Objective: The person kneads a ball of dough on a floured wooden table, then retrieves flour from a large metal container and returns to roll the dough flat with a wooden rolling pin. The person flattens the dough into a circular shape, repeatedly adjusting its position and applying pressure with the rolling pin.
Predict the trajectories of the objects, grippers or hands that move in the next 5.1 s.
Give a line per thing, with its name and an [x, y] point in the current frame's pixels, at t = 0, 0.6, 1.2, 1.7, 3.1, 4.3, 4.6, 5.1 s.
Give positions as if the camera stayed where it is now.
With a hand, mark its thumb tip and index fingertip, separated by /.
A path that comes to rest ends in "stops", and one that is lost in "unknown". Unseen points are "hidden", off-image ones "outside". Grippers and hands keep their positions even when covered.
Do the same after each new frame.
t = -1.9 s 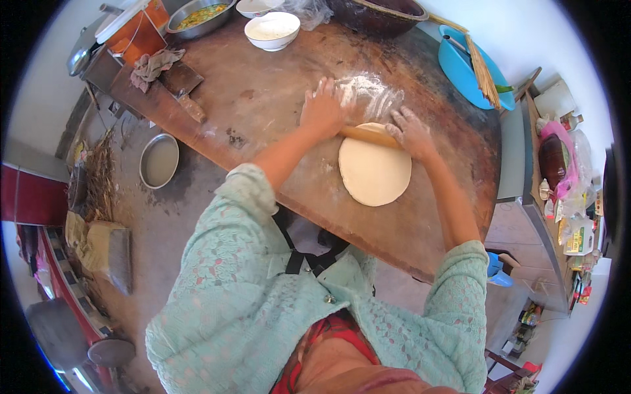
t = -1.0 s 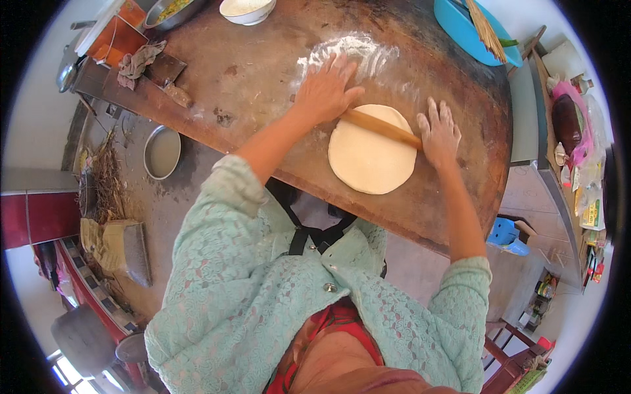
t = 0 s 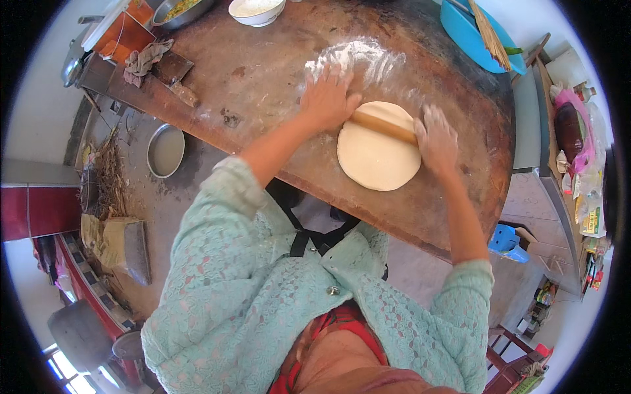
wooden rolling pin: [376, 125] [383, 105] [384, 96] [364, 131] [367, 132] [372, 127] [379, 93] [370, 114]
round flattened dough: [380, 146] [383, 141] [383, 139] [376, 145] [376, 147] [379, 137] [381, 132] [382, 127]
left hand: [355, 95]/[347, 72] [362, 59]/[348, 37] [361, 50]/[346, 30] [339, 137]/[336, 117] [350, 112]/[342, 87] [351, 113]/[346, 89] [359, 50]/[346, 29] [347, 115]/[334, 96]
right hand: [415, 125]/[428, 107] [423, 92]/[438, 75] [416, 81]/[423, 67] [378, 108]/[386, 106] [411, 138]/[419, 113] [405, 136]/[417, 111] [408, 79]/[415, 62] [407, 108]/[417, 112]

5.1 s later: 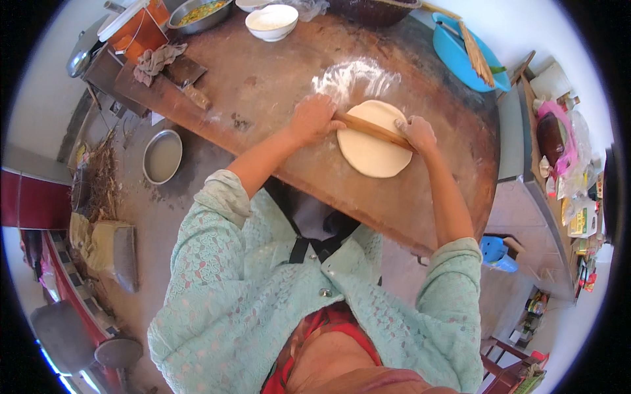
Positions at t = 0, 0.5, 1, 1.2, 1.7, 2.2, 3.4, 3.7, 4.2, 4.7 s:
wooden rolling pin: [365, 127] [363, 151] [363, 149] [362, 146] [366, 145] [372, 112] [366, 142] [357, 167] [360, 142] [370, 125]
round flattened dough: [375, 140] [367, 160] [369, 157] [367, 158] [371, 154] [374, 149] [374, 148] [371, 158] [369, 153] [372, 152]
left hand: [345, 127]/[333, 110] [353, 134]/[351, 107] [343, 129]/[337, 106] [344, 124]/[339, 100] [347, 127]/[340, 104] [351, 76]/[339, 59] [347, 146]/[333, 131] [344, 165]/[336, 135] [348, 123]/[336, 100] [352, 88]/[341, 70]
right hand: [397, 122]/[406, 126] [399, 161]/[415, 141] [400, 168]/[411, 147] [398, 154]/[408, 132] [399, 152]/[410, 131] [404, 95]/[412, 81] [399, 129]/[406, 132] [397, 183]/[412, 159] [398, 145]/[410, 127] [399, 109]/[409, 93]

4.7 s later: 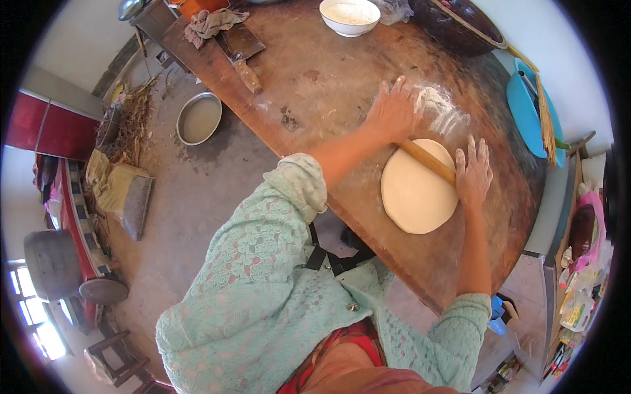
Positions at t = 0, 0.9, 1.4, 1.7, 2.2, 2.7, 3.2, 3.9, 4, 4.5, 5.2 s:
wooden rolling pin: [425, 159] [406, 148] [408, 145] [405, 170] [404, 166] [394, 163] [399, 164] [398, 198] [402, 180] [403, 187] [413, 170]
left hand: [420, 114]/[414, 90] [382, 80]/[361, 56] [355, 120]/[338, 92] [398, 171]/[389, 149] [409, 150]/[402, 125] [231, 385]/outside outside [384, 184]/[378, 154] [394, 152]/[387, 124] [391, 174]/[391, 146] [402, 152]/[399, 127]
right hand: [459, 153]/[473, 138] [453, 166]/[462, 152] [453, 168]/[462, 154] [437, 209]/[449, 190] [446, 184]/[455, 166] [445, 189]/[448, 173] [444, 189]/[447, 176] [429, 220]/[445, 198] [436, 195]/[449, 175] [434, 203]/[449, 181] [443, 179]/[456, 156]

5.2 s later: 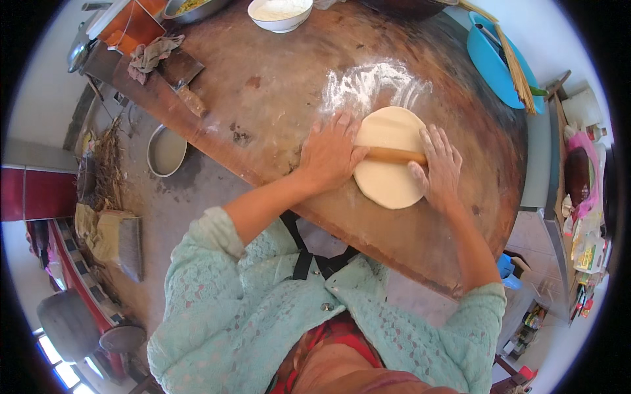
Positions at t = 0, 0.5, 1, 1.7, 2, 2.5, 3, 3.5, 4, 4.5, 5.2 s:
wooden rolling pin: [381, 155] [377, 112] [373, 192] [375, 185] [387, 140] [383, 162] [386, 152] [392, 112] [373, 181] [385, 132] [395, 122]
round flattened dough: [391, 158] [395, 147] [391, 179] [390, 176] [392, 168] [391, 171] [395, 163] [396, 152] [393, 173] [395, 167] [397, 164]
left hand: [364, 139]/[356, 113] [362, 82]/[343, 65] [351, 200]/[345, 170] [352, 176]/[344, 144] [368, 102]/[356, 77] [366, 148]/[357, 114] [369, 136]/[360, 106] [375, 70]/[357, 46] [345, 185]/[337, 156] [358, 91]/[339, 64] [373, 74]/[356, 48]
right hand: [415, 156]/[425, 129] [404, 100]/[408, 83] [426, 200]/[439, 187] [418, 201]/[436, 177] [433, 123]/[443, 106] [423, 177]/[437, 151] [422, 164]/[439, 138] [418, 101]/[422, 86] [424, 191]/[440, 174] [428, 108]/[446, 91] [437, 105]/[449, 89]

